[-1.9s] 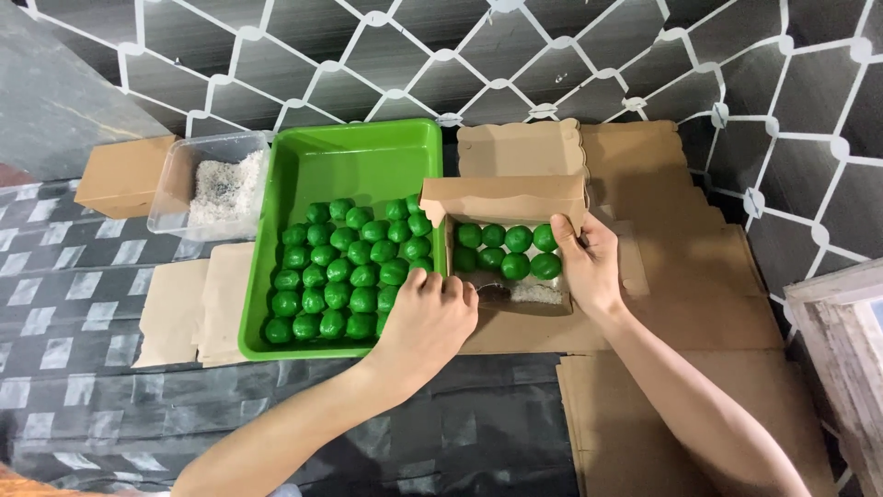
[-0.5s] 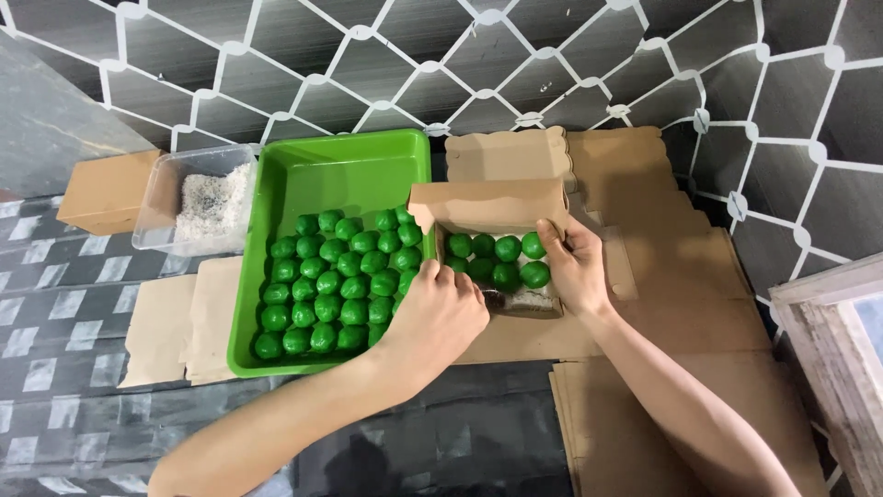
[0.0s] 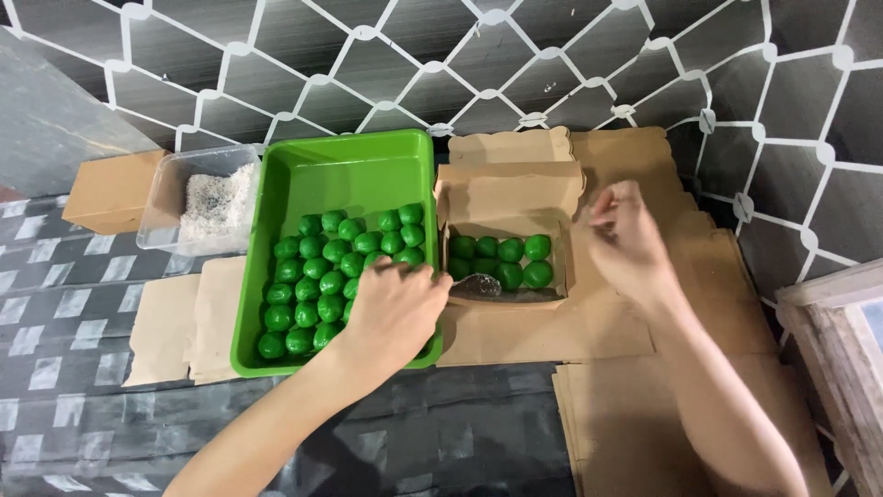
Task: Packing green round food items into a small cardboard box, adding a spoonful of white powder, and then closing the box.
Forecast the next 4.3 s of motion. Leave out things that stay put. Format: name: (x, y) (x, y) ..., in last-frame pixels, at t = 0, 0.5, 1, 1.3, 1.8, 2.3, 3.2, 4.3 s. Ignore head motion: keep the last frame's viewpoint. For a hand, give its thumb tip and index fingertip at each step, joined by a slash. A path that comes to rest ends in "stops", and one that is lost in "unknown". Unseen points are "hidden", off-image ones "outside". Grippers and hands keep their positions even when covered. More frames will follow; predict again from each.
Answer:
metal spoon: (466, 284) (461, 289) (459, 290) (460, 290) (455, 279) (460, 289) (462, 285) (196, 218)
left hand: (415, 294)/(427, 301) (407, 302)/(418, 314) (407, 301)/(418, 313) (406, 300)/(421, 307) (407, 290)/(402, 306) (418, 299)/(411, 315) (404, 307)/(410, 314) (169, 225)/(164, 234)
right hand: (597, 234)/(597, 213) (553, 298)/(537, 297) (549, 293)/(532, 283) (543, 296)/(526, 294) (590, 207)/(601, 178) (530, 208)/(544, 238) (544, 226)/(545, 236) (554, 220)/(553, 201)

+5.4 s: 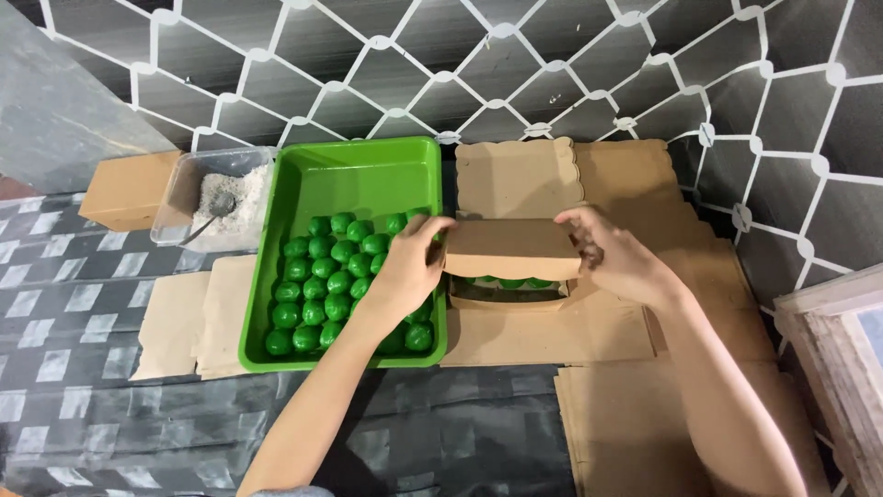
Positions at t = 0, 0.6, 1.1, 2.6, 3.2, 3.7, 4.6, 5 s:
left hand: (440, 249)/(457, 226) (456, 302)/(462, 265) (458, 303)/(460, 267) (455, 300)/(458, 274) (456, 302)/(455, 282) (457, 305)/(456, 285) (462, 303)/(463, 279) (462, 298)/(467, 273)
right hand: (604, 268)/(563, 215) (560, 309)/(559, 248) (557, 305)/(560, 264) (560, 305)/(557, 272) (561, 307)/(563, 272) (574, 304)/(571, 277) (561, 301)/(571, 264) (569, 299)/(572, 262)

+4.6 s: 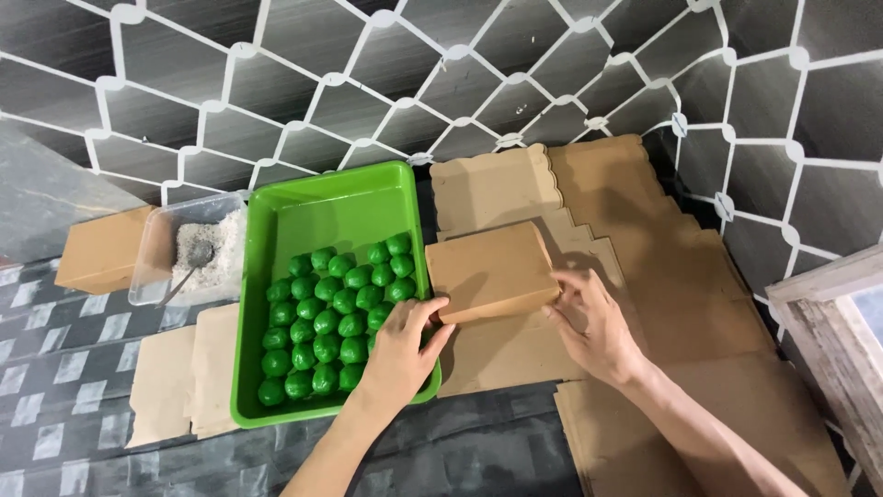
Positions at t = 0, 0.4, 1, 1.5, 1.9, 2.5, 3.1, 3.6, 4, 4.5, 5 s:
left hand: (448, 327)/(446, 303) (447, 323)/(449, 298) (451, 323)/(447, 293) (464, 329)/(446, 281) (446, 323)/(442, 283) (447, 322)/(446, 295) (444, 311)/(430, 279) (453, 300)/(442, 280) (446, 306)/(440, 282) (462, 316)/(454, 280) (462, 318)/(441, 277)
right hand: (549, 312)/(554, 274) (557, 308)/(555, 272) (547, 317)/(560, 268) (539, 311)/(550, 256) (547, 313)/(540, 282) (538, 315)/(539, 296) (546, 303)/(533, 288) (531, 277)/(543, 248) (531, 288)/(541, 252) (533, 228)/(539, 201) (526, 217)/(528, 202)

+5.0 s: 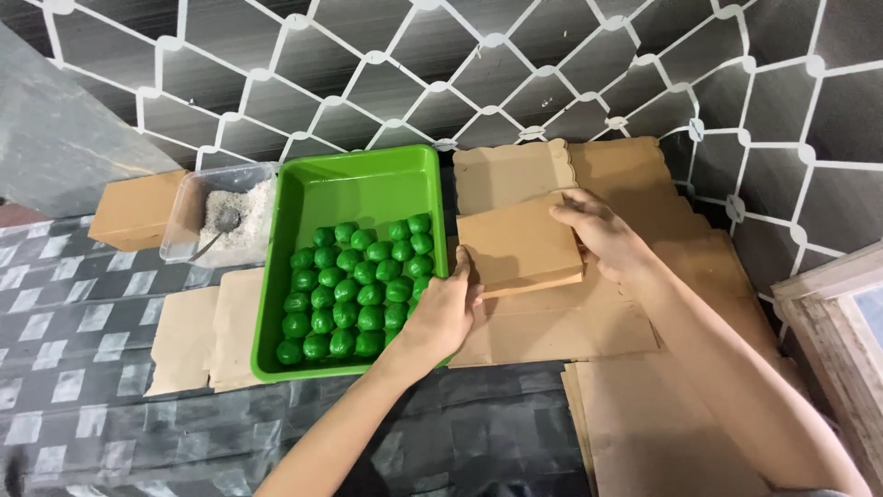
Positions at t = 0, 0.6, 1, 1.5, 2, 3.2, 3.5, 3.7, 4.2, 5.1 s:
small cardboard box with hinged lid: (519, 247) (508, 211) (381, 209) (48, 211) (103, 209) (109, 198) (133, 190) stops
flat cardboard box blank: (541, 311) (541, 311) (541, 311) (541, 311) (541, 311) (541, 311) (541, 311) (541, 311) (541, 311) (555, 227)
left hand: (482, 296)/(463, 256) (519, 227)/(477, 231) (369, 221)/(366, 220) (34, 211)/(54, 216) (89, 210)/(106, 226) (75, 215)/(98, 240) (151, 179)/(152, 199) (376, 226)/(356, 197) (549, 383)/(554, 313) (519, 321)/(537, 310)
right hand: (550, 203)/(551, 192) (571, 194)/(570, 170) (558, 236)/(557, 209) (591, 261)/(587, 234) (588, 265)/(580, 244) (582, 271)/(570, 262) (587, 268)/(580, 257) (634, 248)/(629, 236) (633, 251)/(623, 240) (635, 239)/(622, 240)

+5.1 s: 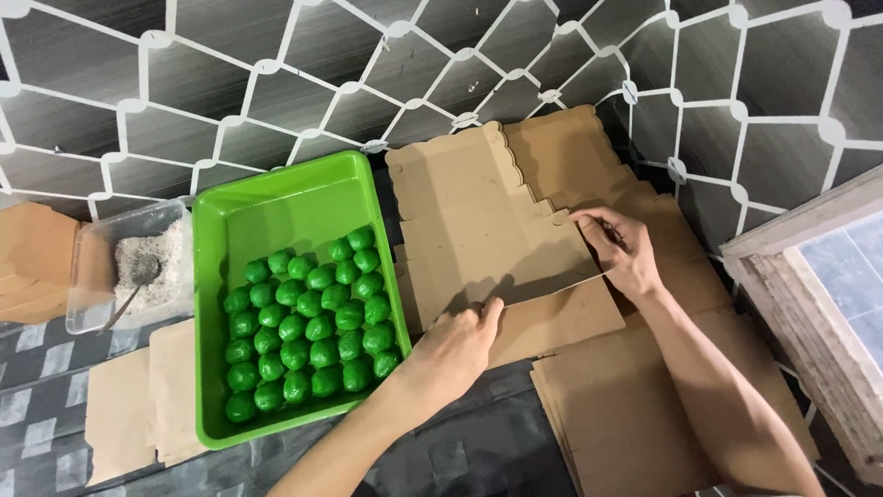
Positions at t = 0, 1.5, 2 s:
left hand: (476, 327)/(494, 311) (500, 351)/(538, 317) (506, 389)/(546, 349)
right hand: (582, 220)/(569, 222) (602, 278)/(559, 292) (605, 275)/(567, 274)

